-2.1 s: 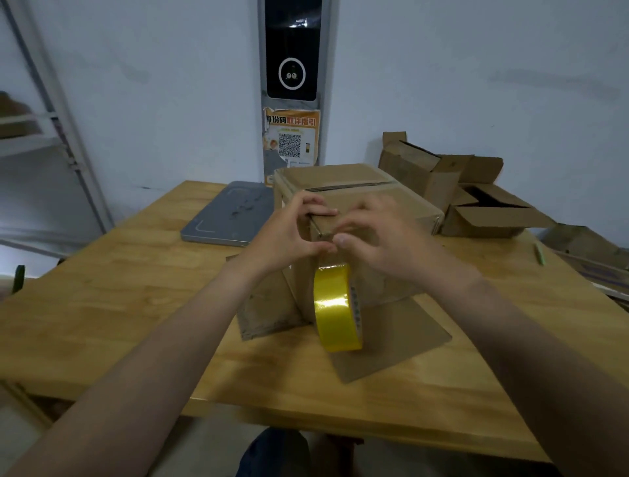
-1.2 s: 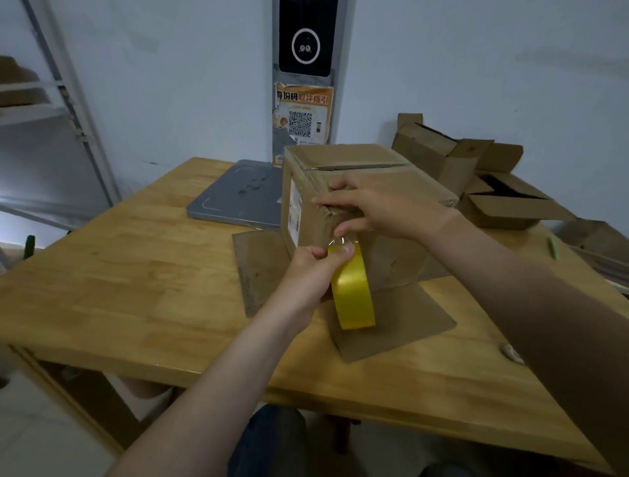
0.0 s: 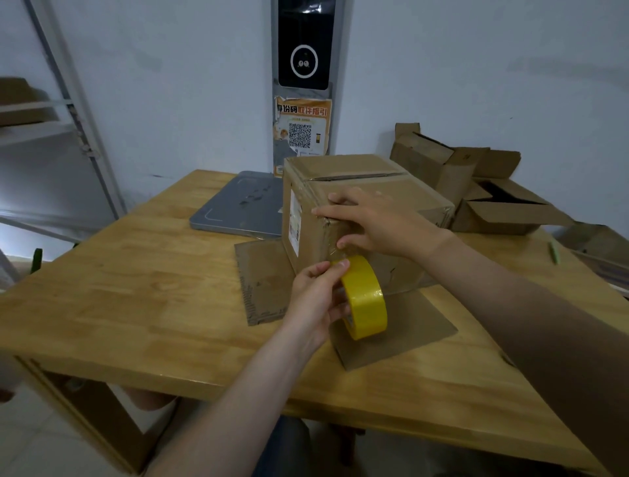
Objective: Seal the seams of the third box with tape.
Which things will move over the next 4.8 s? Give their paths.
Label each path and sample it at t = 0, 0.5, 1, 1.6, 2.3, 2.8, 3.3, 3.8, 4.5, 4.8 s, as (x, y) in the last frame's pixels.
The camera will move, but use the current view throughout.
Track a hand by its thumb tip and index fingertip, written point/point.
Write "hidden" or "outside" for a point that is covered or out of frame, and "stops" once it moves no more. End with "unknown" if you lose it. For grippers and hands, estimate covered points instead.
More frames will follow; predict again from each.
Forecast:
yellow packing tape roll: (363, 297) (362, 292) (372, 298) (369, 300) (364, 297) (367, 299) (370, 301) (371, 304) (356, 322) (373, 331)
small white box cutter: (508, 360) (508, 360) (527, 362) (497, 299) (434, 223) (361, 218) (348, 244) (348, 248) (388, 250) (448, 310)
left hand: (348, 263)/(335, 266) (346, 254)/(330, 256) (358, 260)/(329, 253) (356, 264)/(330, 256) (357, 266)/(332, 260) (354, 263)/(338, 259) (357, 267)/(350, 260) (359, 269)/(350, 261) (356, 283)/(344, 272) (385, 300)/(374, 277)
right hand: (339, 243)/(316, 206) (434, 262)/(425, 243) (522, 366)/(545, 382) (487, 297)/(487, 292) (424, 232)/(418, 216) (359, 224)/(348, 210) (343, 249)/(339, 247) (344, 254)/(344, 251) (387, 258)/(381, 254) (439, 312)/(434, 307)

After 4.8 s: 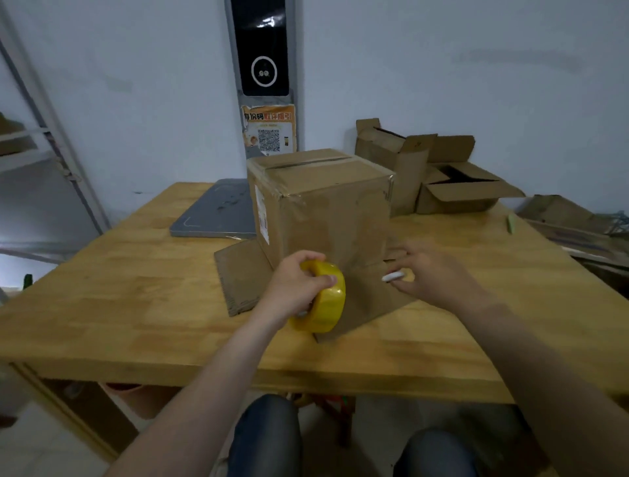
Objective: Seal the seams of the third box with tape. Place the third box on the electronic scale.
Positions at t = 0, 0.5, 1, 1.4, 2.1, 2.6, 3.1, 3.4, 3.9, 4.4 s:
yellow packing tape roll: (320, 296) (349, 304) (358, 302) (345, 304) (321, 301) (322, 303) (325, 305) (325, 303) (286, 302) (155, 294)
small white box cutter: (394, 276) (463, 311) (453, 325) stops
left hand: (337, 273)/(328, 255) (367, 284)/(357, 264) (370, 284)/(363, 259) (351, 295)/(350, 264) (321, 271)/(324, 256) (324, 264)/(322, 260) (330, 275)/(326, 266) (327, 273)/(327, 265) (304, 279)/(291, 265) (173, 315)/(172, 291)
right hand: (390, 280)/(386, 277) (462, 313)/(462, 309) (421, 303)/(426, 281) (352, 276)/(353, 260) (331, 263)/(331, 259) (335, 270)/(339, 222) (331, 277)/(334, 232) (332, 281)/(332, 281) (303, 282)/(302, 287) (241, 284)/(245, 250)

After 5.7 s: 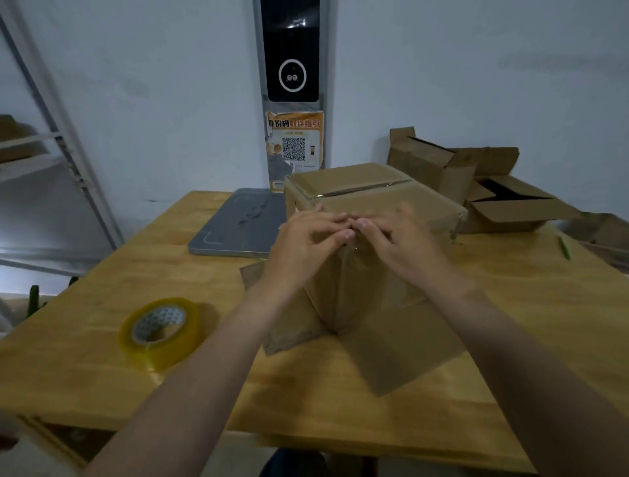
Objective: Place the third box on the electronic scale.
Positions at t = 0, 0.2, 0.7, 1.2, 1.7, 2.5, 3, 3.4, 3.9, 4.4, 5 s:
cardboard box with white label: (366, 246) (367, 245) (369, 246) (370, 247) (369, 249) (373, 204) (366, 208) (349, 236) (341, 237) (346, 235) (339, 213)
left hand: (351, 229)/(352, 218) (362, 244)/(350, 230) (371, 255)/(343, 232) (341, 241)/(348, 223) (347, 190)/(334, 172) (372, 79)/(301, 85) (335, 78)/(277, 80) (309, 147)/(265, 154) (313, 134)/(277, 148) (322, 126)/(287, 134) (259, 104)/(195, 125)
right hand: (359, 219)/(348, 219) (367, 219)/(350, 217) (367, 232)/(352, 217) (376, 234)/(360, 220) (382, 194)/(380, 186) (394, 94)/(423, 96) (435, 94)/(467, 82) (412, 155)/(443, 148) (380, 155)/(404, 149) (383, 161)/(423, 137) (406, 147)/(494, 91)

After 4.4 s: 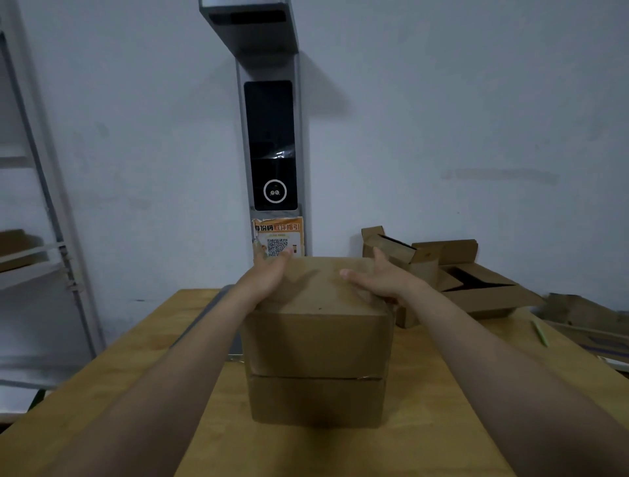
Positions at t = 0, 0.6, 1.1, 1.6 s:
cardboard box with white label: (318, 336) (306, 321) (308, 344) (311, 315)
left hand: (289, 245)/(262, 248) (233, 237)/(181, 250) (286, 319)/(236, 257) (284, 311)/(284, 286)
right hand: (342, 271)/(378, 246) (354, 265)/(419, 218) (340, 323)/(380, 241) (335, 318)/(340, 284)

